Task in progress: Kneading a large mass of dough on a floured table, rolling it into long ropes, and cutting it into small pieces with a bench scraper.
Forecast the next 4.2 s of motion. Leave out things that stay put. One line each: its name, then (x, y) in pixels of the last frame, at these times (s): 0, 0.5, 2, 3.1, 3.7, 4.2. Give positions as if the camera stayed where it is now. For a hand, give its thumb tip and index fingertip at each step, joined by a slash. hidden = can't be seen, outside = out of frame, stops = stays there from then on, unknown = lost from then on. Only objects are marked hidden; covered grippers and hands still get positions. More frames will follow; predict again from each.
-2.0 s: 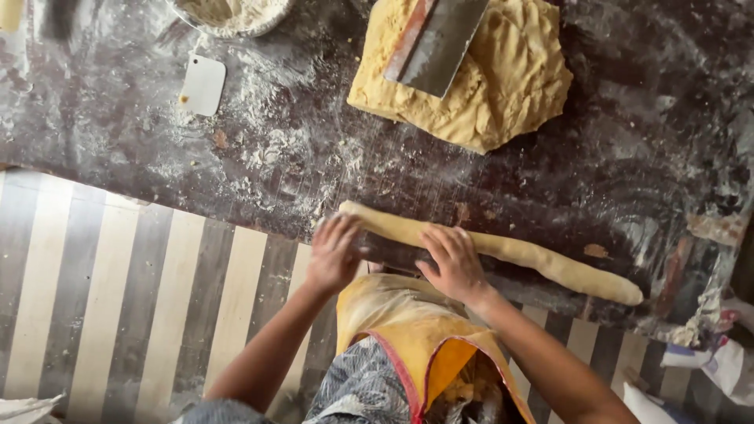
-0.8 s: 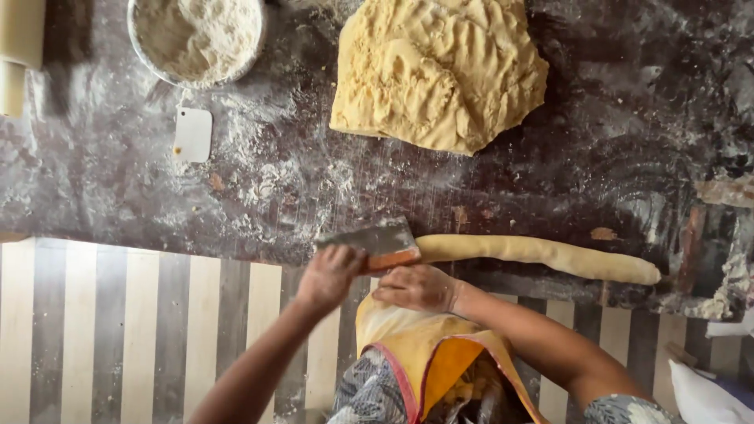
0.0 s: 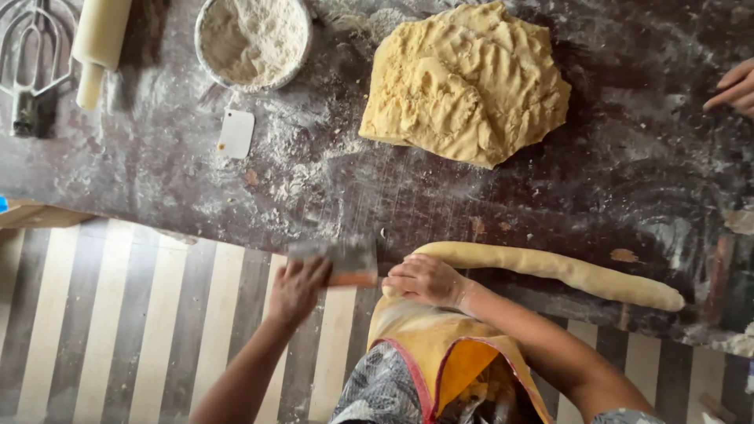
metal bench scraper with wooden handle: (336, 261) (272, 157) (260, 190) stops
long dough rope: (536, 263) (526, 261) (502, 213) (513, 231) (501, 251) (505, 270)
left hand: (314, 283)/(328, 260) (265, 182)/(262, 163) (472, 195)/(456, 154) (499, 243)/(494, 217) (590, 235)/(560, 197) (515, 294)/(528, 259)
right hand: (399, 295)/(385, 281) (392, 229)/(400, 198) (529, 212)/(553, 180) (570, 256)/(587, 217) (601, 256)/(626, 216) (604, 310)/(611, 288)

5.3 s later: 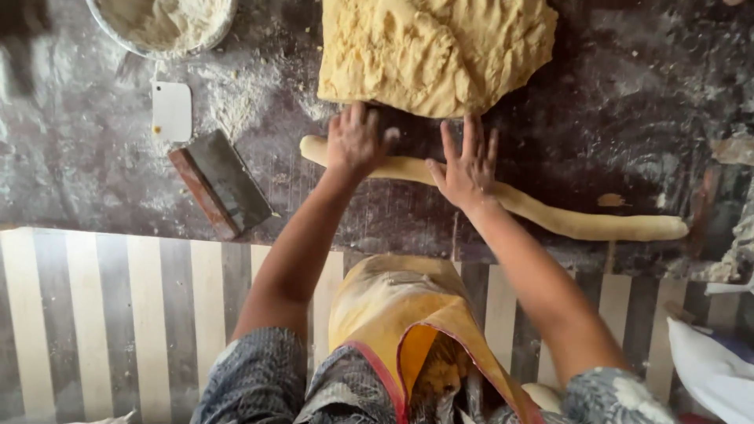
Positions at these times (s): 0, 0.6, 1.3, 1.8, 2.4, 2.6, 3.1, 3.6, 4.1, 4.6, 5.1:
metal bench scraper with wooden handle: (220, 184) (220, 184) (220, 184) (220, 184) (183, 141) (162, 184) (489, 207) (432, 230) (195, 219) (226, 193) (226, 193)
long dough rope: (489, 191) (487, 194) (471, 187) (449, 192) (407, 192) (409, 193) (397, 194) (375, 213) (375, 213) (379, 199) (387, 147)
shorter dough rope: hidden hidden hidden hidden hidden hidden (607, 226) (606, 234) (602, 247) (613, 236) (613, 236)
left hand: (395, 132)/(370, 115) (361, 127)/(332, 89) (326, 123)/(297, 89) (289, 208)/(270, 185) (165, 177)/(161, 163) (174, 175)/(168, 156) (501, 248)/(489, 233) (443, 249)/(435, 237) (200, 234)/(175, 232) (370, 199)/(351, 146) (394, 187)/(392, 147)
right hand: (428, 160)/(447, 119) (404, 155)/(430, 112) (367, 164)/(380, 119) (406, 213)/(403, 181) (501, 224)/(520, 196) (521, 228)/(539, 195) (508, 227)/(515, 199) (514, 234)/(523, 206) (466, 246)/(469, 208) (465, 200)/(481, 181) (442, 195)/(455, 153)

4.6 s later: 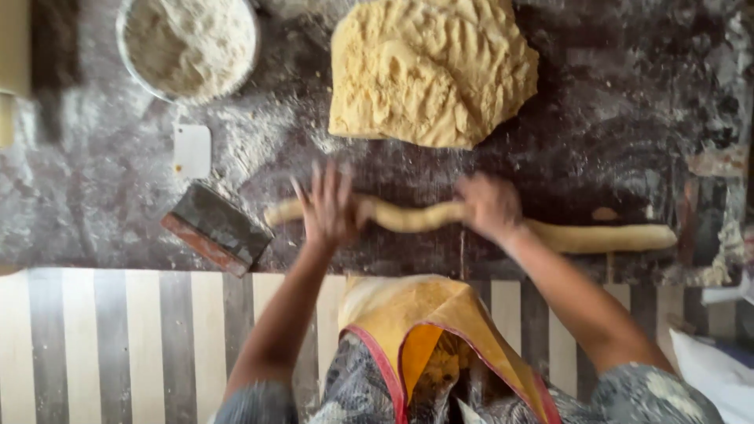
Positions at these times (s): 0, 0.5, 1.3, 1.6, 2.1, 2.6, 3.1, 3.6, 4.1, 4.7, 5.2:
long dough rope: (377, 213) (385, 164) (454, 158) stops
shorter dough rope: (583, 239) (583, 239) (580, 238) (542, 252) (554, 208) (557, 225) (548, 254) (558, 199) (564, 232) (557, 239) (530, 209)
left hand: (368, 214)/(348, 166) (389, 203)/(386, 166) (545, 253)/(546, 220) (510, 276)/(508, 254) (544, 202)/(530, 163) (571, 212)/(538, 182) (541, 295)/(525, 263) (526, 170)/(493, 140) (533, 253)/(504, 221) (498, 270)/(480, 236) (520, 189)/(492, 158)
right hand: (453, 213)/(466, 196) (433, 208)/(444, 170) (587, 251)/(584, 218) (564, 282)/(562, 259) (561, 210)/(569, 160) (569, 227)/(588, 188) (581, 273)/(577, 263) (561, 181)/(588, 138) (547, 258)/(554, 216) (548, 273)/(547, 233) (564, 185)/(584, 144)

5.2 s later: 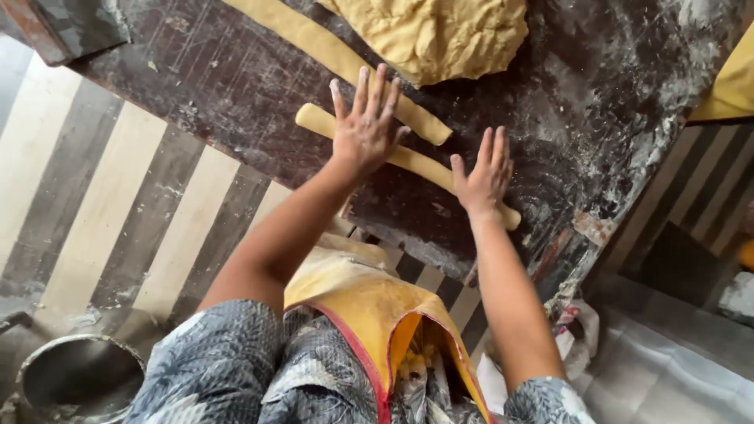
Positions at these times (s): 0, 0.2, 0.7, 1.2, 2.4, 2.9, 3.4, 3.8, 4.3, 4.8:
shorter dough rope: (410, 160) (403, 182) (377, 201) (376, 240) (385, 208) (367, 215) (364, 226) (359, 170) (351, 207) (358, 188)
left hand: (409, 131)/(398, 82) (379, 187)/(382, 144) (428, 197)/(414, 153) (392, 272)/(390, 236) (481, 207)/(476, 167) (426, 257)/(438, 231) (279, 218)/(290, 186) (338, 126)/(326, 73) (262, 221)/(264, 180) (293, 152)/(285, 104)
right hand: (452, 155)/(488, 127) (420, 210)/(446, 173) (443, 228)/(469, 192) (442, 294)/(450, 263) (477, 210)/(503, 183) (453, 268)/(462, 244) (376, 260)/(377, 242) (354, 147)/(399, 117) (293, 237)/(300, 202) (325, 192)/(354, 153)

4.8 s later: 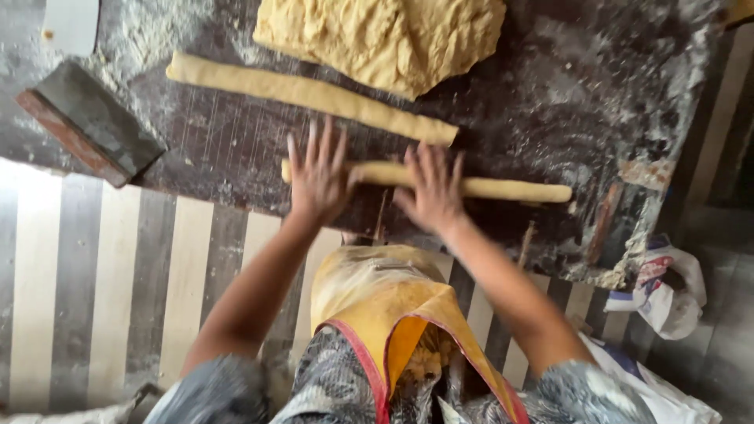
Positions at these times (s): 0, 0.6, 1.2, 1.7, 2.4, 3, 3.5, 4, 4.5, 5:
metal bench scraper with wooden handle: (91, 122) (91, 122) (91, 122) (91, 122) (91, 122) (91, 122) outside outside outside (19, 115)
shorter dough rope: (426, 180) (416, 144) (419, 175) (425, 189) (415, 201) (382, 200) (373, 202) (377, 199) (365, 189) (372, 202)
left hand: (362, 167)/(342, 127) (391, 143)/(383, 99) (426, 198)/(422, 158) (435, 227)/(427, 186) (418, 223)/(418, 190) (262, 199)/(262, 170) (32, 157)/outside (100, 163)/(71, 140) (104, 182)/(75, 161) (24, 153)/(1, 149)
right hand: (395, 193)/(412, 149) (469, 135)/(487, 95) (460, 213)/(479, 177) (475, 233)/(475, 194) (525, 220)/(537, 200) (385, 225)/(393, 198) (241, 203)/(233, 164) (211, 206)/(199, 149) (197, 197)/(195, 137) (252, 185)/(230, 154)

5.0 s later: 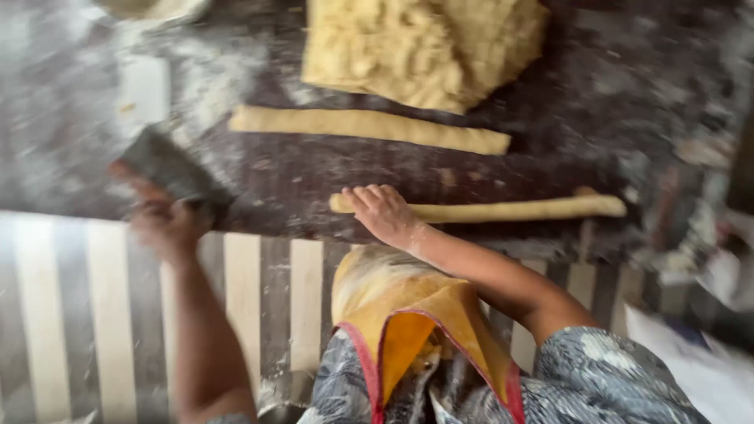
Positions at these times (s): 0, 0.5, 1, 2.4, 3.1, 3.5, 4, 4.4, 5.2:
metal bench scraper with wooden handle: (172, 177) (271, 190) (487, 219) (660, 195) (669, 181) (651, 199) (641, 220) (629, 215) (647, 210)
shorter dough rope: (477, 213) (429, 197) (462, 190) (455, 206) stops
bunch of small dough pieces: hidden hidden hidden (644, 186) (625, 189) (637, 187) (669, 139) outside outside
right hand: (358, 210)/(342, 186) (464, 211)/(470, 185) (599, 200)/(604, 175) (608, 193)/(596, 180) (589, 194)/(592, 180) (598, 190)/(589, 184) (650, 121)/(625, 121) (629, 149)/(619, 134) (582, 187)/(571, 179)

